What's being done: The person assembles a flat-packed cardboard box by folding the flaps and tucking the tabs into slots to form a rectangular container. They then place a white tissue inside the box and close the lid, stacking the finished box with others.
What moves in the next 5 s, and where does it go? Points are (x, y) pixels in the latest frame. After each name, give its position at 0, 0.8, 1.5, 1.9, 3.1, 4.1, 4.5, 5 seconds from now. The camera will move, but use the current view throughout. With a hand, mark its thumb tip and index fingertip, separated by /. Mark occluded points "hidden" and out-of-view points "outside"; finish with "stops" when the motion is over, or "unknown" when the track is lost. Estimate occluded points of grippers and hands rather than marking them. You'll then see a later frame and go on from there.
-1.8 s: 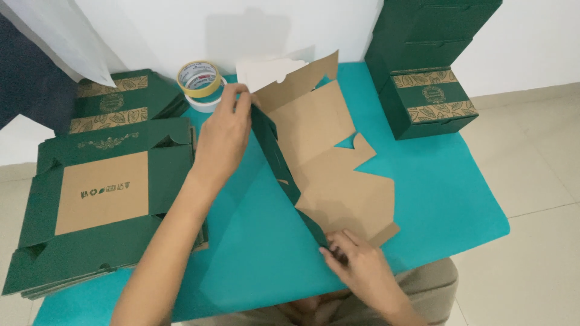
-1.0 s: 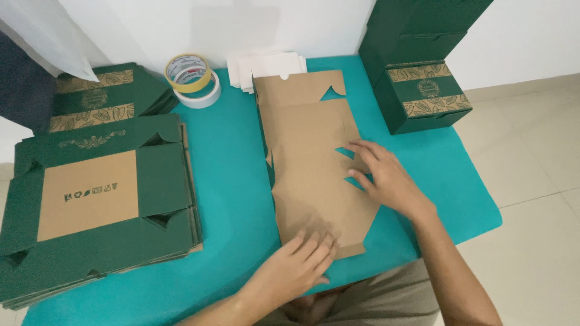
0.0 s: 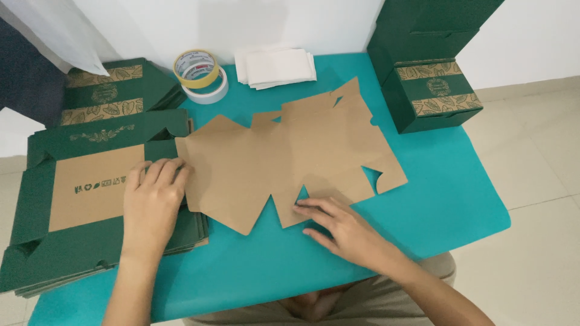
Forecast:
left hand: (176, 180)/(187, 168) (362, 194)/(361, 175) (364, 191)/(367, 167) (363, 191)/(363, 168) (362, 218)/(346, 173) (309, 241)/(306, 202) (314, 232)/(309, 194) (318, 234)/(309, 191)
right hand: (307, 232)/(295, 209) (406, 174)/(381, 163) (380, 156)/(387, 157) (375, 156)/(387, 131) (381, 175)/(373, 162) (386, 204)/(371, 190) (381, 205)/(374, 183) (347, 204)/(340, 184)

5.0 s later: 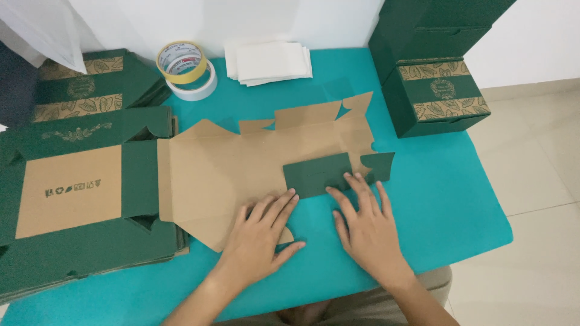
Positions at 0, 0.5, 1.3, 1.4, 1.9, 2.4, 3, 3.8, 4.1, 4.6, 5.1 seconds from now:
green and brown cardboard box: (270, 165) (268, 163) (269, 165) (269, 164) (270, 166) (292, 177) stops
left hand: (304, 242)/(296, 197) (301, 241)/(292, 197) (281, 252)/(269, 202) (265, 255)/(253, 208) (225, 246)/(235, 217) (281, 268)/(271, 248) (279, 271)/(281, 246) (291, 257)/(275, 215) (287, 253)/(274, 216) (246, 268)/(209, 246) (249, 251)/(229, 224)
right hand: (336, 211)/(330, 189) (342, 212)/(343, 188) (311, 222)/(301, 196) (309, 224)/(298, 198) (312, 222)/(296, 199) (334, 233)/(315, 211) (329, 238)/(309, 224) (319, 239)/(304, 212) (308, 243)/(295, 214) (290, 242)/(276, 213) (288, 243)/(276, 214)

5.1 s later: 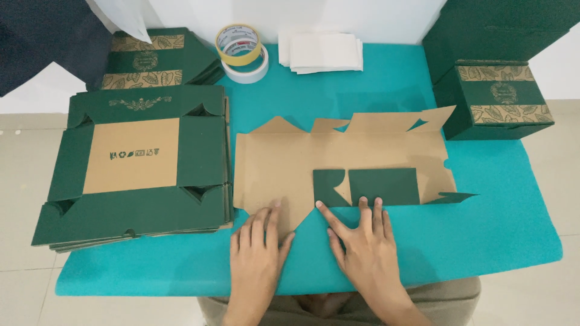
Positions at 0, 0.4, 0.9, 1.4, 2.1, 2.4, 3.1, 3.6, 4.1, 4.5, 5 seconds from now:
green and brown cardboard box: (339, 165) (340, 162) (342, 161) (342, 160) (342, 161) (343, 161) (354, 162) (293, 162) (288, 161) (286, 163) (282, 163)
left hand: (293, 234)/(277, 206) (294, 211)/(277, 203) (295, 214)/(290, 189) (314, 231)/(308, 199) (255, 222)/(265, 199) (245, 215)/(254, 207) (274, 208)/(274, 203) (207, 209)/(203, 211) (325, 215)/(323, 168) (326, 204)/(322, 191) (319, 201)/(324, 203)
right hand: (330, 232)/(321, 202) (331, 232)/(322, 203) (331, 233)/(321, 202) (331, 233)/(321, 202) (335, 233)/(323, 203) (337, 232)/(324, 203) (357, 230)/(342, 203) (298, 238)/(283, 213) (409, 220)/(429, 210) (398, 204)/(395, 197) (386, 199)/(385, 190)

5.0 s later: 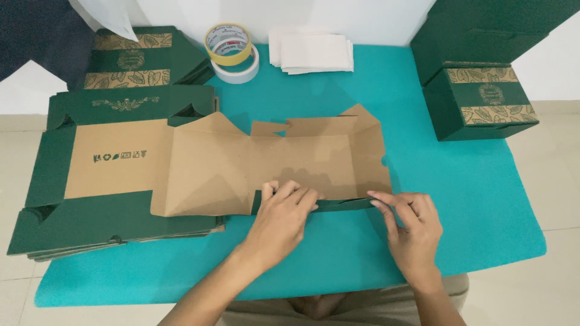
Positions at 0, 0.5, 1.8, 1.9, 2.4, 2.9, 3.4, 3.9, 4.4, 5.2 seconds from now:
green and brown cardboard box: (272, 166) (272, 166) (266, 167) (267, 166) (273, 175) (278, 169) (281, 169) (282, 165) (289, 167) (287, 165)
left hand: (310, 203)/(315, 205) (313, 206)/(314, 206) (263, 220)/(243, 205) (264, 218)/(248, 205) (289, 229)/(291, 219) (308, 219)/(308, 213) (310, 217)/(311, 212) (306, 222)/(324, 207) (326, 224)/(336, 206) (328, 231)/(336, 203)
right hand: (377, 200)/(375, 192) (373, 195)/(364, 193) (352, 207)/(343, 195) (350, 207)/(344, 195) (356, 208)/(351, 200) (357, 211)/(352, 206) (357, 211)/(353, 207) (356, 214)/(350, 207) (356, 214)/(350, 207) (382, 154)/(376, 131)

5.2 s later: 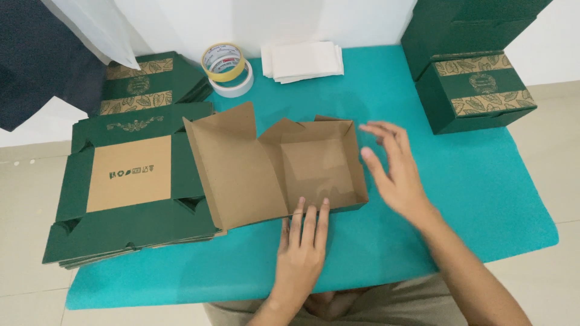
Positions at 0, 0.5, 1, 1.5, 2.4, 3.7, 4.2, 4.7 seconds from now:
green and brown cardboard box: (276, 168) (293, 154) (309, 153) (351, 159) (362, 164) (361, 166) (357, 165) (352, 166)
left hand: (319, 229)/(326, 202) (294, 209)/(307, 189) (266, 187)/(278, 169) (283, 163)/(304, 149) (308, 234)/(301, 230) (301, 232)/(306, 230) (303, 231)/(305, 230) (304, 241)/(314, 233)
right hand: (365, 152)/(360, 130) (392, 165)/(380, 152) (366, 251)/(367, 223) (312, 281)/(318, 246) (374, 235)/(376, 223) (358, 222)/(357, 216) (359, 220)/(336, 216) (341, 229)/(331, 221)

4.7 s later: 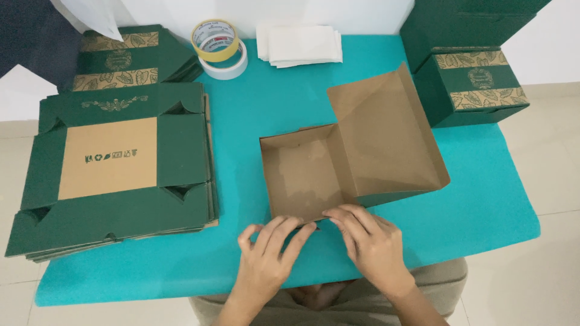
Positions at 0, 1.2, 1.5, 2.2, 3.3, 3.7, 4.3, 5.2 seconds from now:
green and brown cardboard box: (352, 156) (350, 160) (351, 161) (348, 162) (334, 169) (319, 170) (312, 173) (314, 203)
left hand: (301, 233)/(311, 224) (305, 235)/(304, 235) (283, 238)/(281, 237) (294, 233)/(294, 229) (278, 235)/(266, 203) (274, 242)/(259, 205) (238, 166)/(229, 127) (241, 214)/(252, 189)
right hand: (338, 220)/(328, 213) (331, 222)/(330, 222) (330, 221)/(331, 222) (329, 223)/(328, 222) (329, 231)/(333, 228) (358, 202)/(345, 202) (393, 141)/(399, 96) (386, 203)/(370, 198)

